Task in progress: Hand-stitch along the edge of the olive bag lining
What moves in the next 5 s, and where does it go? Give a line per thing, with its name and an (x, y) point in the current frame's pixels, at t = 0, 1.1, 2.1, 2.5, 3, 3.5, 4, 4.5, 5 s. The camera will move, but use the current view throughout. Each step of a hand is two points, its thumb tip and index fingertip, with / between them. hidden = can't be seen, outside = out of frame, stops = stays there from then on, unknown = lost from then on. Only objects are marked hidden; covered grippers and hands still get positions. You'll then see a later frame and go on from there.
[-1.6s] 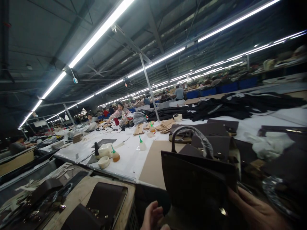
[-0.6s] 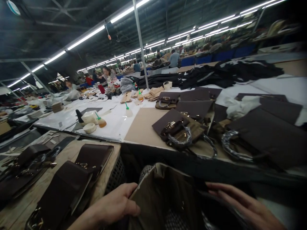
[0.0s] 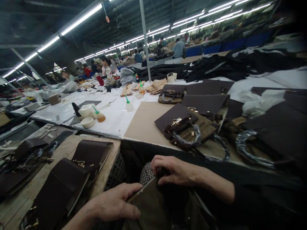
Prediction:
brown handbag with olive lining: (166, 206) (154, 209) (155, 212) (156, 215) (157, 213) (155, 211) (158, 215) (157, 210) (156, 211)
left hand: (140, 219)/(152, 205) (130, 206)/(130, 187) (125, 201)/(130, 197) (127, 209)/(131, 209) (130, 204)/(127, 212) (131, 204)/(125, 192) (133, 206)/(128, 195) (134, 206)/(130, 199) (134, 202)/(130, 196)
right hand: (160, 186)/(156, 177) (154, 186)/(155, 184) (157, 186)/(159, 186) (156, 184)/(158, 185) (156, 183)/(157, 183) (154, 184)/(150, 178) (141, 198)/(141, 193) (143, 161)/(146, 168) (147, 183)/(150, 182)

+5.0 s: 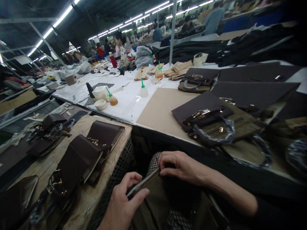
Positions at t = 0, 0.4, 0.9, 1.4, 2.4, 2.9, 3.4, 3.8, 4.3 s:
brown handbag with olive lining: (170, 203) (167, 203) (166, 206) (167, 208) (176, 200) (200, 229) (203, 227) outside outside
left hand: (147, 189)/(143, 181) (144, 184)/(144, 187) (142, 183)/(141, 184) (141, 190)/(138, 192) (169, 185)/(174, 180) (174, 221)/(194, 187) (196, 200)/(191, 198) (195, 210)/(192, 207) (197, 220)/(195, 218)
right hand: (162, 174)/(164, 173) (160, 170)/(162, 172) (160, 177)/(151, 170) (162, 179)/(157, 182) (215, 212)/(206, 180) outside/(225, 210) (254, 229)/(227, 213) outside/(227, 211) outside/(227, 206)

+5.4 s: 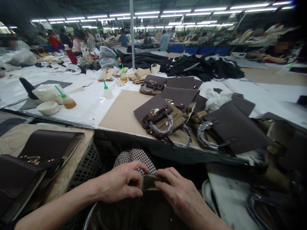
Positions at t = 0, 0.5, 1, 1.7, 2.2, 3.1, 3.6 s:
brown handbag with olive lining: (141, 208) (140, 205) (138, 202) (152, 204) (154, 205) (152, 212) (145, 211)

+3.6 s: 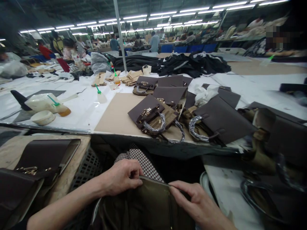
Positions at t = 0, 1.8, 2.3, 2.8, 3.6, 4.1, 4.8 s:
brown handbag with olive lining: (141, 207) hidden hidden (127, 194) (138, 206) (139, 210) (137, 208)
left hand: (139, 183)/(134, 182) (139, 182)/(138, 175) unknown

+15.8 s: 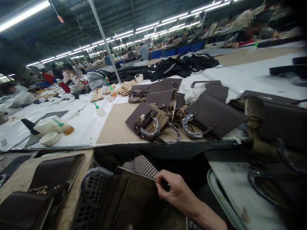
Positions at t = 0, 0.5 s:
brown handbag with olive lining: (137, 201) (131, 215)
right hand: (161, 184)/(159, 186) (147, 193)/(142, 196)

